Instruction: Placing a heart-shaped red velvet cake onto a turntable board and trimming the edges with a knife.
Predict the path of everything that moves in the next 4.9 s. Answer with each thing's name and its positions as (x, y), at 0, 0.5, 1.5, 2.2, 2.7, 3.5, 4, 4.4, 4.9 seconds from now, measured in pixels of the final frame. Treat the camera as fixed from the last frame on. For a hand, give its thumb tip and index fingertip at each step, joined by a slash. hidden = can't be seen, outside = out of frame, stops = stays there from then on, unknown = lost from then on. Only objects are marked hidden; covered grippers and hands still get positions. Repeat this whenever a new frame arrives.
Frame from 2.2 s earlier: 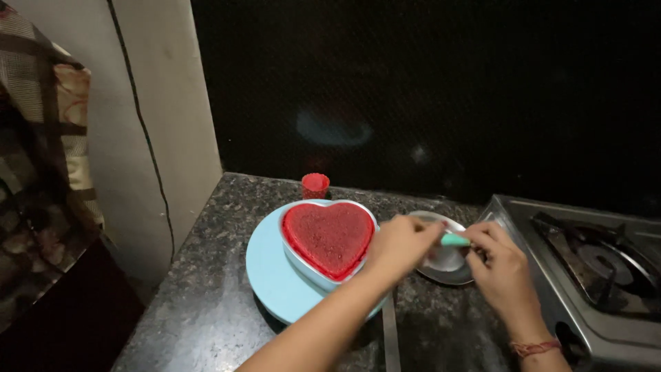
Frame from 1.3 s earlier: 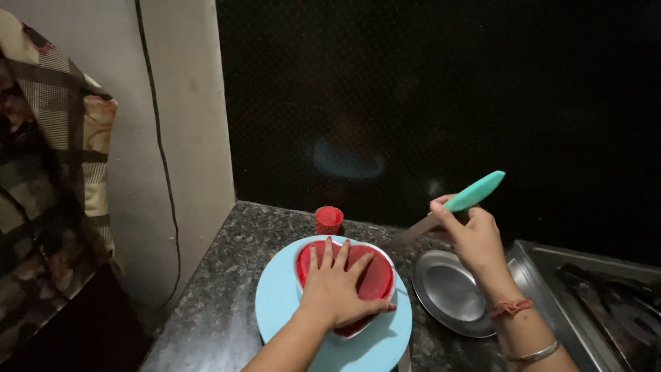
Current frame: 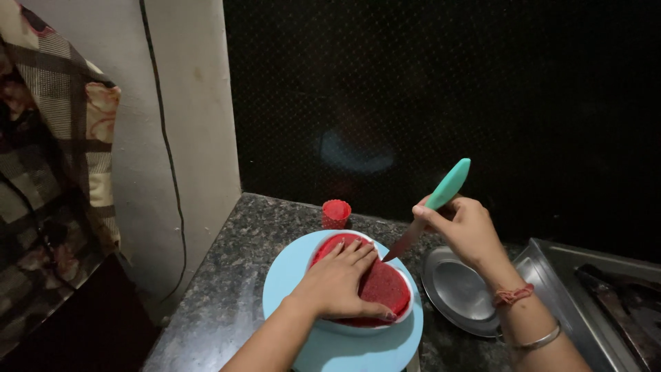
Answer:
knife with mint green handle: (428, 209) (400, 212) (391, 215) (396, 212) (393, 219) (394, 224) (406, 217) (399, 225) (406, 227)
right hand: (417, 209)/(420, 208) (388, 219)/(395, 216) (378, 220)/(388, 218) (383, 216)/(390, 213) (380, 223)/(388, 218) (382, 230)/(388, 228) (393, 219)/(403, 220) (386, 232)/(391, 231) (393, 234)/(401, 231)

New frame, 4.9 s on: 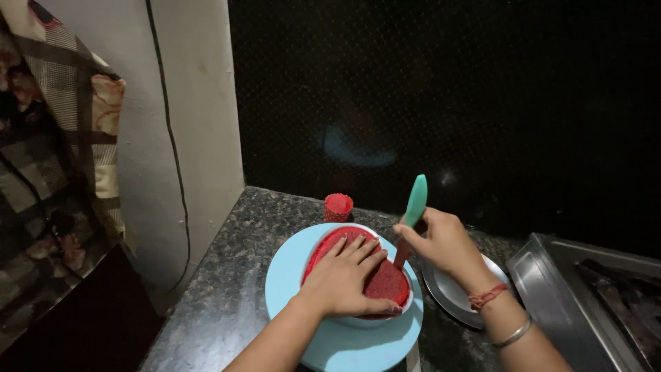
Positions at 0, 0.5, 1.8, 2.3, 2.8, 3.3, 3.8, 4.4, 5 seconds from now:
knife with mint green handle: (410, 222) (415, 224) (418, 226) (422, 228) (427, 232) (429, 234) stops
right hand: (397, 229)/(405, 226) (402, 230)/(409, 230) (406, 226)/(421, 235) (409, 227)/(419, 235) (413, 229)/(423, 236) (415, 229)/(423, 232) (417, 235)/(418, 241) (413, 239)/(420, 253) (412, 236)/(421, 259)

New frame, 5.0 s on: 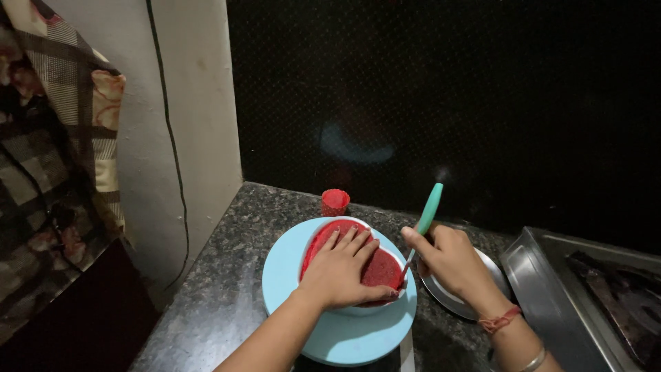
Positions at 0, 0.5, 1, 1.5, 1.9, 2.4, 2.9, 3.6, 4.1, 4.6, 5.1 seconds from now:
knife with mint green handle: (421, 230) (429, 237) (425, 240) (426, 244) (421, 246) (417, 245) (413, 248) (421, 238) (419, 241) (413, 247) (409, 249)
left hand: (392, 298)/(371, 239) (393, 297)/(372, 238) (378, 264)/(369, 236) (377, 264)/(367, 236) (375, 262)/(366, 234) (376, 262)/(366, 234) (378, 260)/(364, 233) (375, 264)/(361, 232) stops
right hand: (407, 229)/(415, 252) (411, 234)/(416, 255) (407, 239)/(412, 255) (407, 242)/(411, 262) (402, 244)/(407, 261) (393, 241)/(404, 257) (390, 244)/(400, 264) (403, 234)/(410, 252) (400, 237)/(404, 258) (396, 242)/(401, 269) (388, 243)/(392, 263)

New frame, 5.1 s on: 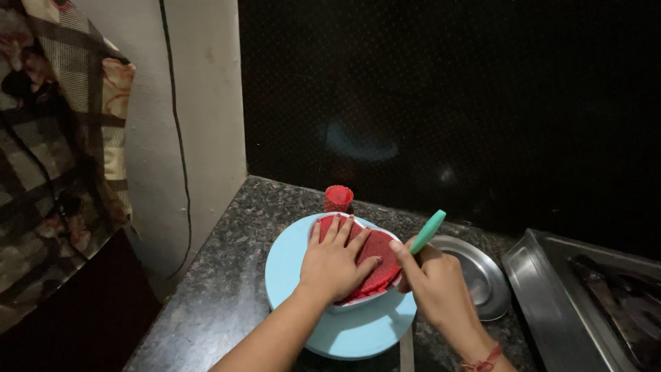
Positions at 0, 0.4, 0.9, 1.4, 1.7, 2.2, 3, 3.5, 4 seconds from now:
knife with mint green handle: (415, 249) (416, 251) (410, 253) (400, 255) (398, 252) (399, 256) (396, 258) (392, 256) (387, 259)
right hand: (395, 242)/(397, 263) (397, 245)/(400, 269) (395, 244)/(395, 269) (380, 248)/(385, 275) (377, 247)/(382, 270) (376, 249)/(382, 272) (373, 250)/(376, 271) (372, 246)/(373, 273) (366, 250)/(371, 267)

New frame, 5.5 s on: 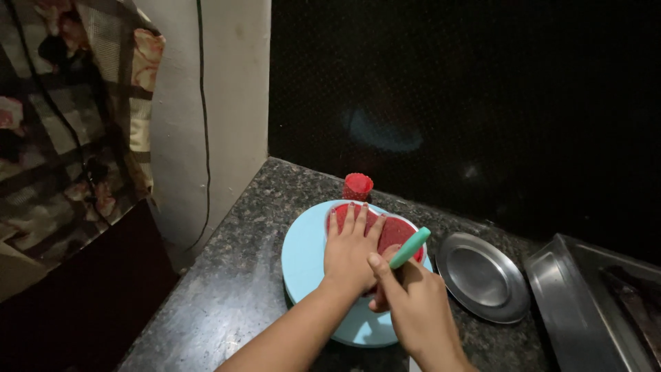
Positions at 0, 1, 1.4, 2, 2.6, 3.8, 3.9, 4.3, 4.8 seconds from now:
knife with mint green handle: (396, 262) (475, 234) (493, 236) (507, 250) (515, 256) (526, 254) stops
left hand: (398, 247)/(379, 213) (400, 249)/(381, 215) (393, 241)/(381, 214) (413, 266)/(423, 258) (411, 256)/(427, 256) (399, 268)/(406, 260) (399, 254)/(405, 249) (379, 224)/(377, 226) (373, 224)/(350, 198)
right hand: (375, 252)/(378, 284) (460, 218)/(442, 249) (474, 224)/(456, 245) (507, 238)/(482, 250) (518, 243)/(492, 254) (530, 241)/(503, 252) (535, 240)/(508, 249) (534, 230)/(496, 249) (506, 239)/(487, 237)

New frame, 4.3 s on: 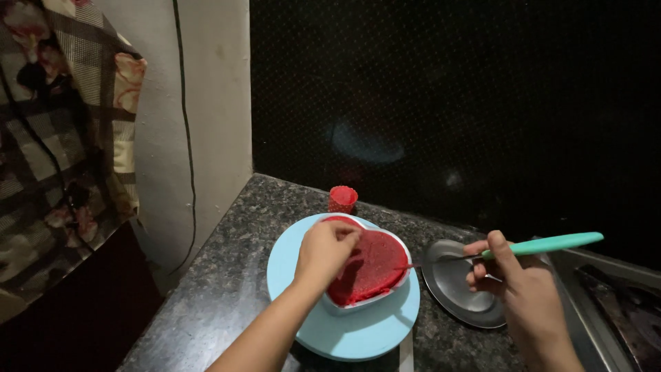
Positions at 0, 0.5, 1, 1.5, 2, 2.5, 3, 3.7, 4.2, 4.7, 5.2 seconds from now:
knife with mint green handle: (500, 252) (496, 254) (489, 249) (502, 247) (551, 242) (548, 256) (479, 247) (466, 241) (448, 275) (461, 279) (483, 288)
left hand: (358, 234)/(357, 236) (353, 234)/(331, 208) (412, 263)/(414, 255) (412, 265)/(405, 258) (386, 221)/(400, 245) (409, 250)/(401, 262) (383, 232)/(392, 235) (362, 202)/(395, 228) (371, 195)/(414, 219) (389, 197)/(426, 222) (433, 213)/(451, 235)
right hand: (500, 233)/(468, 253) (475, 243)/(459, 241) (469, 257)/(467, 247) (490, 246)/(486, 240) (549, 235)/(539, 240) (537, 241)/(535, 248) (539, 263)/(502, 251) (503, 278)/(480, 251) (468, 303)/(465, 298) (483, 309)/(480, 296) (502, 316)/(497, 309)

